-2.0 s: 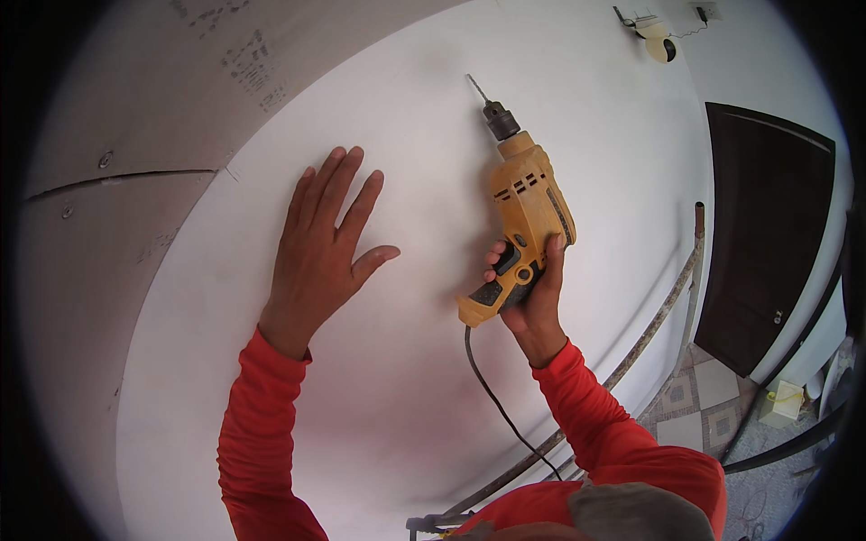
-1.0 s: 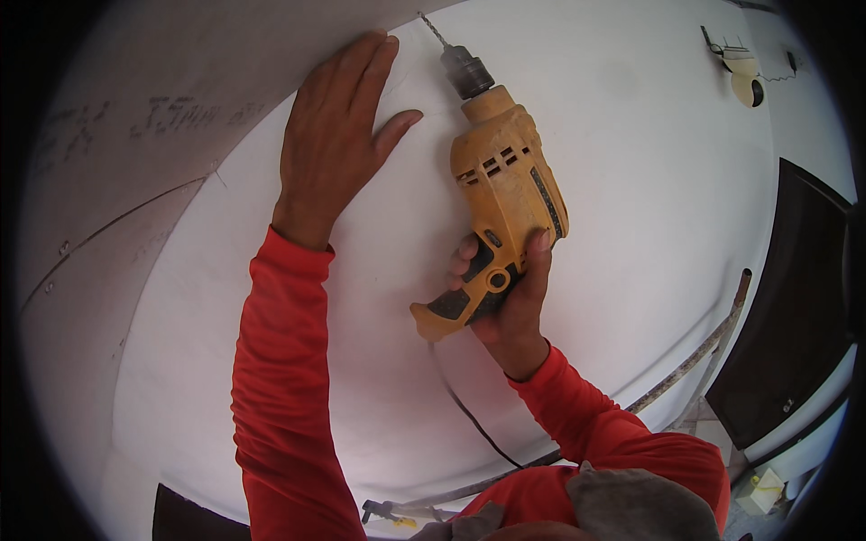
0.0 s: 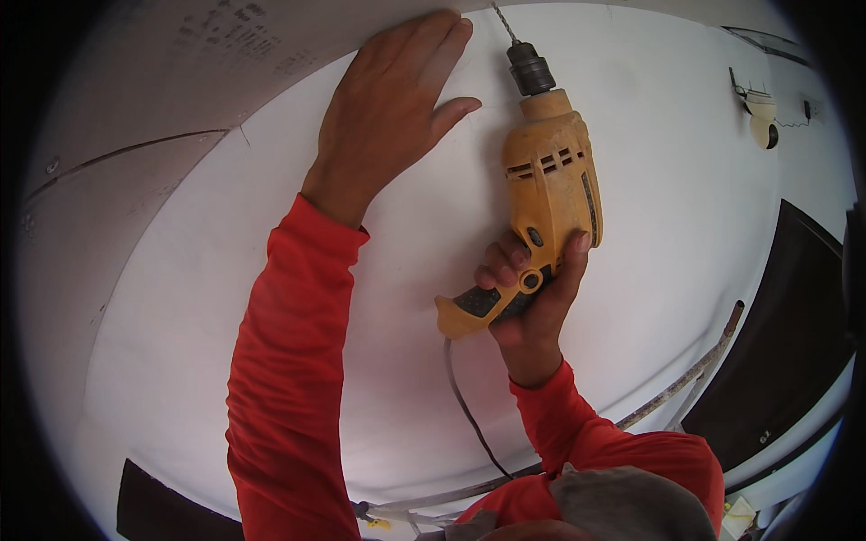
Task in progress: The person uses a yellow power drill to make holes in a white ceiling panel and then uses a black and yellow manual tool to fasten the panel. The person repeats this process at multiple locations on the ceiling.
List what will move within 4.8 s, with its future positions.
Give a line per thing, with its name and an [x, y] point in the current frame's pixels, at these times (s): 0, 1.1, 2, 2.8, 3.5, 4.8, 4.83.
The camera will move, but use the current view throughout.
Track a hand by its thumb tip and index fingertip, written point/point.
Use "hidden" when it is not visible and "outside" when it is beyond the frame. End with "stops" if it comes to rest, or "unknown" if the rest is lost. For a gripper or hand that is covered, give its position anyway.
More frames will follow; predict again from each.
yellow corded power drill: [548, 197] [561, 193] [565, 192] [571, 190] [575, 189] stops
left hand: [467, 96]/[457, 33] [487, 93]/[477, 20] [497, 96]/[488, 24] [501, 93]/[494, 25] [507, 94]/[502, 26] [511, 99]/[501, 45] [512, 99]/[501, 45]
right hand: [591, 234]/[528, 219] [598, 227]/[535, 202] [605, 223]/[537, 201] [606, 219]/[543, 197] [606, 218]/[546, 199] stops

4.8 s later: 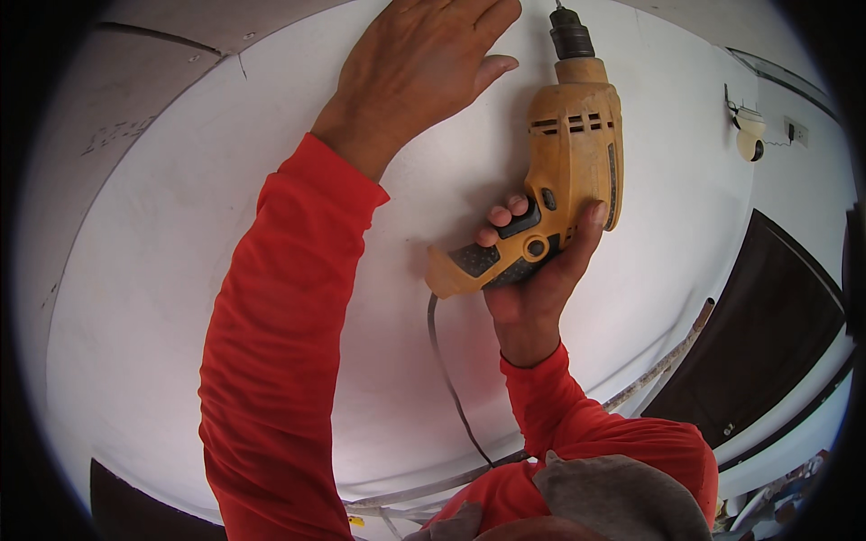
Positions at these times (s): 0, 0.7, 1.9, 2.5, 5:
yellow corded power drill: [570, 169] [571, 164] [565, 122] [563, 122] [628, 509]
right hand: [606, 203]/[538, 175] [605, 200]/[537, 172] [607, 164]/[534, 138] [606, 155]/[527, 127] [627, 536]/[626, 512]

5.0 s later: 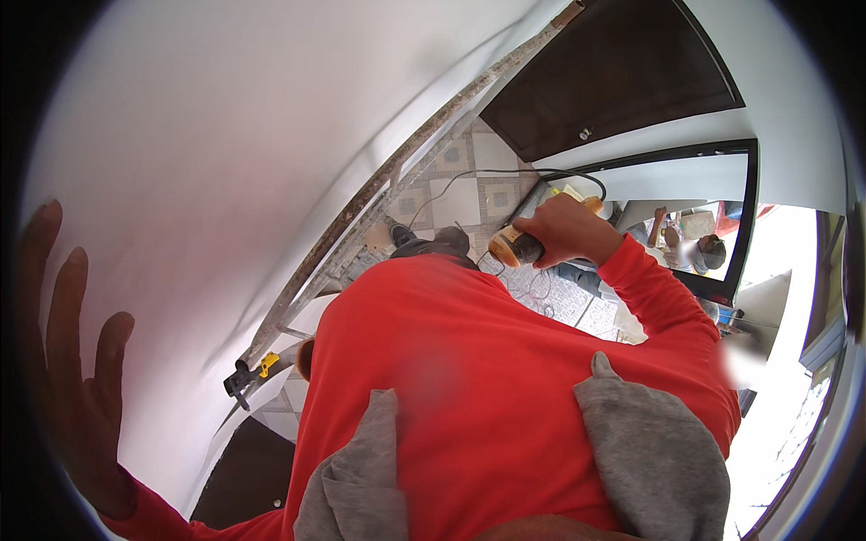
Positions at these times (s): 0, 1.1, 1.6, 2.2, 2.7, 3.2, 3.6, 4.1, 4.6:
yellow corded power drill: [539, 235] [501, 226] [531, 274] stops
black and yellow hand riveter: [254, 375] [254, 375] [248, 378] [239, 348] [376, 196] [392, 213] [405, 227] [426, 215] [425, 198]
right hand: [542, 263]/[529, 233] [522, 249]/[492, 218] [434, 213]/[399, 189] [278, 355]/[238, 336] [367, 226]/[363, 196] [383, 238]/[383, 201] [391, 250]/[398, 214] [416, 231]/[419, 213] [411, 210]/[411, 195]

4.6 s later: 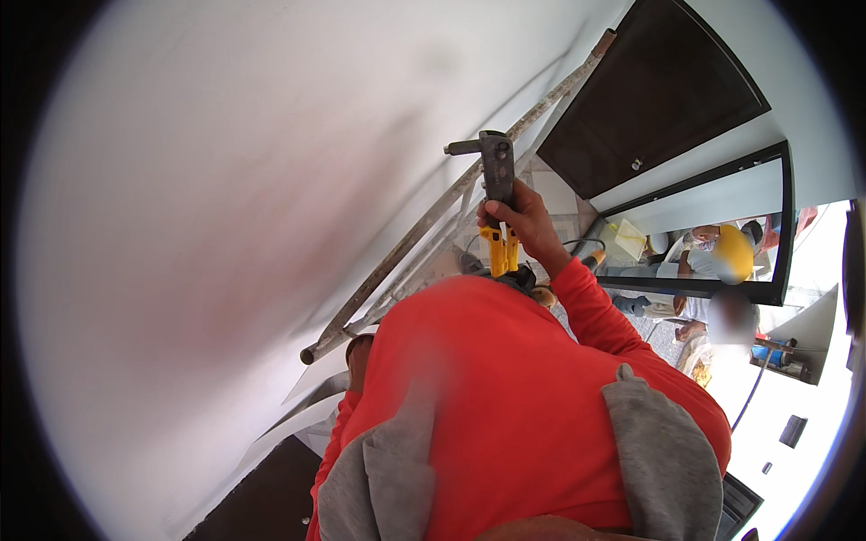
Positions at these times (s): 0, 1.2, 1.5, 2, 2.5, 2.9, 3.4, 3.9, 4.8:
black and yellow hand riveter: [499, 200] [482, 195] [496, 192] [504, 182] [498, 184] [464, 192] [448, 178] [440, 176] [423, 38]
small metal blind rivet: hidden hidden hidden hidden hidden [340, 202] [358, 148] [376, 137] outside
left hand: [379, 339]/[375, 336] [378, 345]/[376, 344] [381, 352]/[376, 352] [392, 356]/[392, 356] [375, 353]/[376, 352] [330, 213]/[325, 203] [348, 158]/[341, 147] [382, 145]/[373, 126] [366, 87]/[368, 40]
right hand: [489, 204]/[488, 193] [471, 202]/[467, 186] [479, 197]/[474, 185] [481, 195]/[475, 182] [476, 199]/[469, 186] [453, 200]/[441, 187] [444, 181]/[424, 172] [439, 178]/[417, 171] [461, 35]/[415, 13]

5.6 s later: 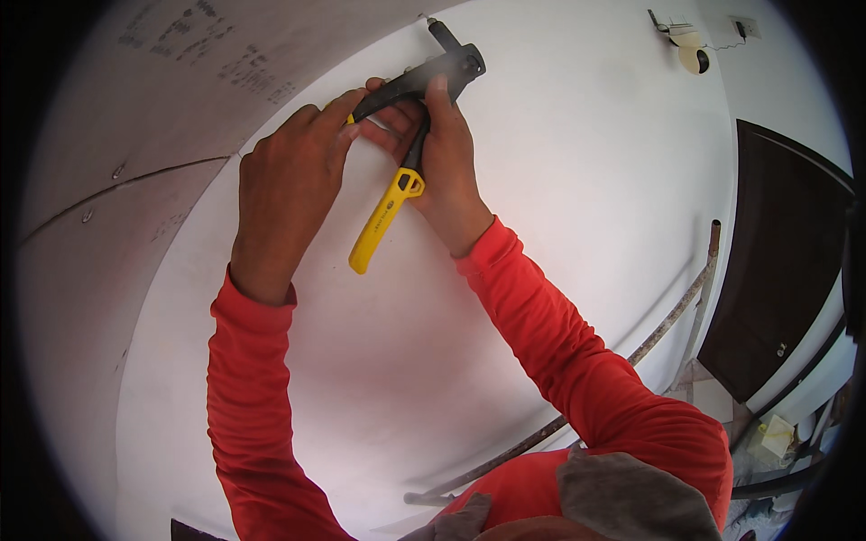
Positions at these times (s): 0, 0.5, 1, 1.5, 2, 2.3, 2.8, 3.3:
black and yellow hand riveter: [406, 105] [400, 98] [392, 96] [381, 99] [363, 96] [357, 93] [382, 110] [385, 105]
left hand: [351, 130]/[353, 95] [340, 116]/[346, 84] [374, 168]/[323, 84] [363, 181]/[314, 92] [329, 157]/[318, 91] [322, 143]/[303, 97] [344, 116]/[304, 138] [347, 108]/[302, 123]
right hand: [449, 76]/[400, 77] [440, 64]/[393, 69] [430, 61]/[387, 74] [455, 68]/[371, 58] [399, 38]/[357, 59] [391, 33]/[359, 58] [386, 126]/[358, 126] [405, 159]/[379, 132]

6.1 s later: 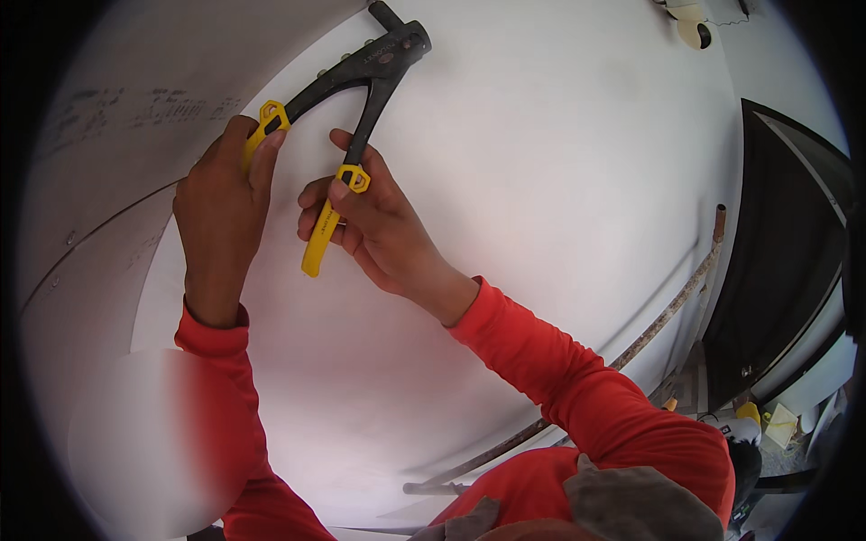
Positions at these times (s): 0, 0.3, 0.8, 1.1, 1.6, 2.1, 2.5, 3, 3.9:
black and yellow hand riveter: [338, 105] [345, 87] [315, 75] [315, 82] [311, 70] [432, 236] [468, 320] [466, 419] [372, 496]
left hand: [268, 135]/[241, 134] [293, 144]/[250, 131] [285, 176]/[232, 94] [263, 161]/[234, 102] [246, 136]/[233, 91] [419, 295]/[375, 274] [419, 348]/[397, 337] [456, 445]/[450, 418] [378, 502]/[367, 493]
right hand: [343, 177]/[334, 145] [358, 106]/[320, 95] [363, 44]/[261, 71] [347, 30]/[260, 70] [317, 15]/[267, 58] [397, 240]/[382, 218] [473, 363]/[464, 331] [465, 443]/[456, 425] [463, 477]/[453, 462]

